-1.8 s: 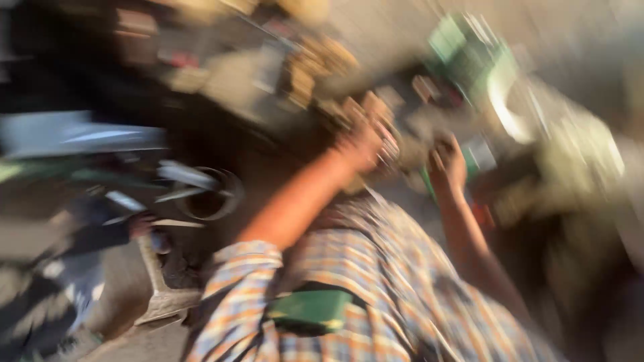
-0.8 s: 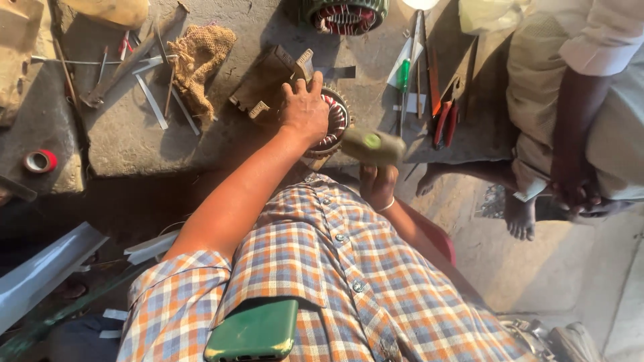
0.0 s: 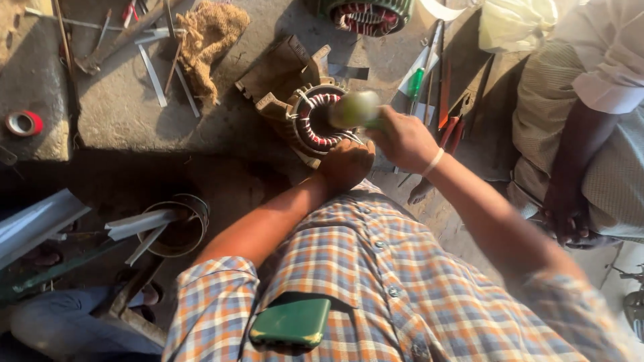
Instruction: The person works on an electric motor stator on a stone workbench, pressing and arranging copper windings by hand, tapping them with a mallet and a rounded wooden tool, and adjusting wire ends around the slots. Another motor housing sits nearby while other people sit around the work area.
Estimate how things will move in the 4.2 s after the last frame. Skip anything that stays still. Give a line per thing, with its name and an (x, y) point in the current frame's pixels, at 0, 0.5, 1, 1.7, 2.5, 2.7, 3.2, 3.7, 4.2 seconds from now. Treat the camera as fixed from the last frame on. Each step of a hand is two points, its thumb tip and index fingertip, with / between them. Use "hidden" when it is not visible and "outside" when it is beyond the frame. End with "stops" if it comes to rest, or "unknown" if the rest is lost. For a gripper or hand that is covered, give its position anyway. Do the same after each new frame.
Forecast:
mallet with green handle: (356, 111) (326, 116) (360, 128) (374, 115) (388, 102) stops
motor stator in brown housing: (323, 120) (325, 119) (321, 118) (301, 119) (318, 118) stops
left hand: (367, 158)/(368, 152) (367, 158)/(363, 158) (364, 155)/(362, 155) (336, 152)/(337, 146) (303, 171)/(306, 171) (304, 171)/(312, 169) (314, 136)/(317, 139) (315, 123)/(320, 124) (313, 146)/(309, 139)
right hand: (374, 133)/(379, 118) (348, 132)/(345, 106) (373, 145)/(371, 119) (357, 83)/(361, 60) (327, 155)/(326, 142) (312, 165)/(313, 152) (310, 170)/(312, 160) stops

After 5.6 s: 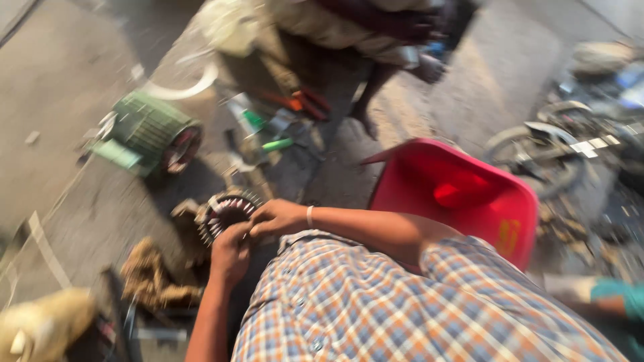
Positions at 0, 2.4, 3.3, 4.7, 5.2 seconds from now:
motor stator in brown housing: (229, 219) (213, 249) (223, 228) (249, 206) (245, 209)
green-handled screwdriver: (256, 124) (256, 124) (250, 95) (269, 199) (254, 174)
left hand: (252, 236)/(253, 226) (220, 268)/(220, 252) (222, 235)/(221, 236) (249, 205)/(255, 207) (243, 210)/(250, 210)
right hand: (253, 233)/(251, 231) (279, 153)/(274, 144) (259, 125)/(253, 129) (261, 197)/(261, 195) (265, 197)/(256, 179)

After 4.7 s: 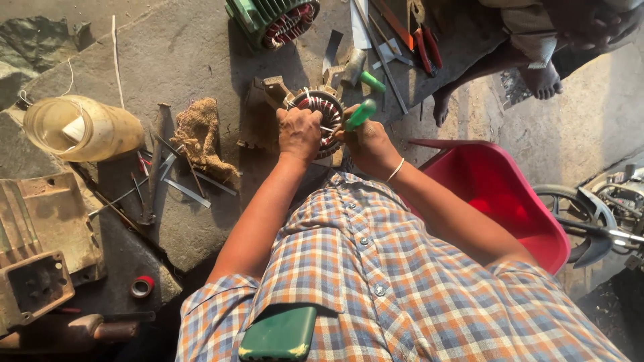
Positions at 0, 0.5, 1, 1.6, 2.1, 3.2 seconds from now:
mallet with green handle: (355, 68) (355, 68) (355, 68) (347, 73) (358, 148) (384, 120)
motor stator in brown housing: (313, 121) (308, 121) (301, 128) (302, 133) (316, 123) (319, 122)
green-handled screwdriver: (355, 119) (349, 88) (403, 38) (367, 48) stops
left hand: (314, 119)/(317, 124) (306, 121)/(311, 124) (294, 129)/(300, 134) (294, 133)/(299, 139) (310, 123)/(312, 127) (317, 124)/(321, 124)
right hand: (340, 115)/(339, 113) (338, 118)/(340, 95) (380, 75)/(384, 60) (353, 96)/(354, 79) (354, 171)/(351, 157) (367, 149)/(371, 136)

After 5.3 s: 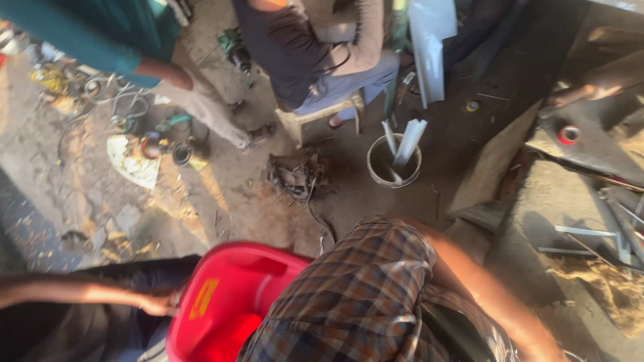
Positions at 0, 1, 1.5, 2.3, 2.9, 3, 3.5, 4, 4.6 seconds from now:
left hand: outside (484, 341)/(486, 344) (481, 348)/(488, 346) (484, 361)/outside (503, 359)/outside (500, 355)/outside (484, 350)/(525, 359) (491, 341)/(509, 348) (475, 344)/(482, 343)
right hand: (523, 347)/(539, 337) (453, 346)/(471, 352) (448, 339)/(465, 340) outside outside outside outside (507, 359)/outside (467, 352)/(461, 353)

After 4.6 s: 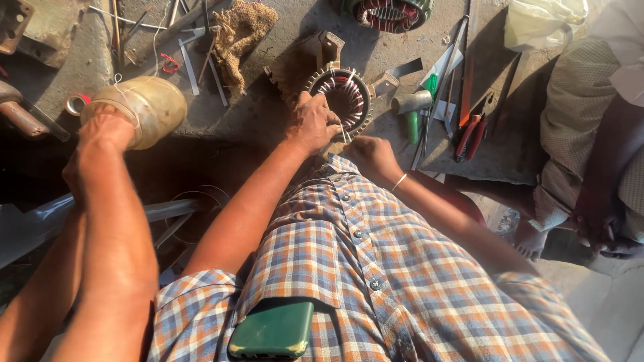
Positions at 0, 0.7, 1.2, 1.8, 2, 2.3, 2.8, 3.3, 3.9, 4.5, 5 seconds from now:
mallet with green handle: (412, 104) (412, 104) (412, 104) (412, 104) (412, 104) (411, 102) (410, 101) (359, 145) (363, 137) (366, 98) (358, 76)
left hand: (338, 132)/(336, 125) (341, 120)/(337, 105) (347, 123)/(334, 91) (340, 121)/(336, 98) (346, 118)/(346, 105) (338, 111)/(350, 102) (334, 97)/(348, 89) (341, 100)/(348, 94) (341, 99)/(352, 91) (364, 167)/(374, 155) (366, 162)/(377, 152)
right hand: (347, 145)/(350, 146) (357, 115)/(361, 114) (354, 113)/(357, 109) (357, 106)/(356, 92) (353, 104)/(353, 91) (390, 92)/(398, 84) (408, 119)/(417, 109) (354, 160)/(355, 135) (360, 149)/(356, 124) (382, 118)/(389, 113) (371, 103)/(372, 95)

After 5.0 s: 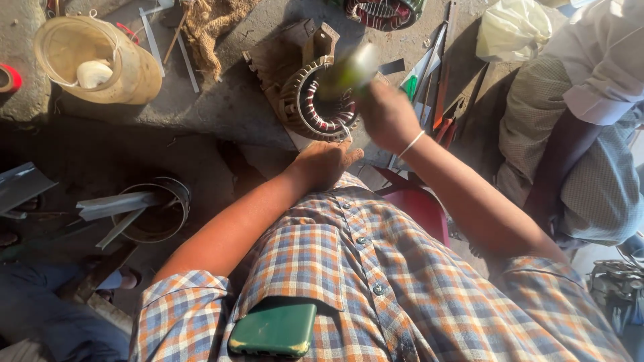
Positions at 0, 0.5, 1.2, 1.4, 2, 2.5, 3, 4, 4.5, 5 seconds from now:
mallet with green handle: (349, 72) (333, 95) (363, 102) (344, 95) (367, 120) (384, 87) (390, 95) stops
motor stator in brown housing: (327, 101) (337, 101) (337, 102) (331, 97) (312, 91) (313, 94) (311, 92) (321, 101) (322, 97) (318, 92)
left hand: (347, 160)/(357, 150) (341, 173)/(368, 155) (348, 167)/(359, 162) (336, 164)/(355, 155) (333, 158)/(332, 142) (332, 154)/(333, 144) (342, 154)/(345, 139) (329, 115)/(336, 116) (332, 118)/(329, 120) (326, 115)/(323, 119)
right hand: (358, 101)/(360, 93) (352, 122)/(357, 94) (364, 129)/(374, 113) (352, 120)/(358, 98) (361, 127)/(360, 108) (373, 109)/(381, 93) (341, 121)/(328, 112) (349, 146)/(343, 139) (354, 141)/(343, 136) (350, 120)/(351, 113)

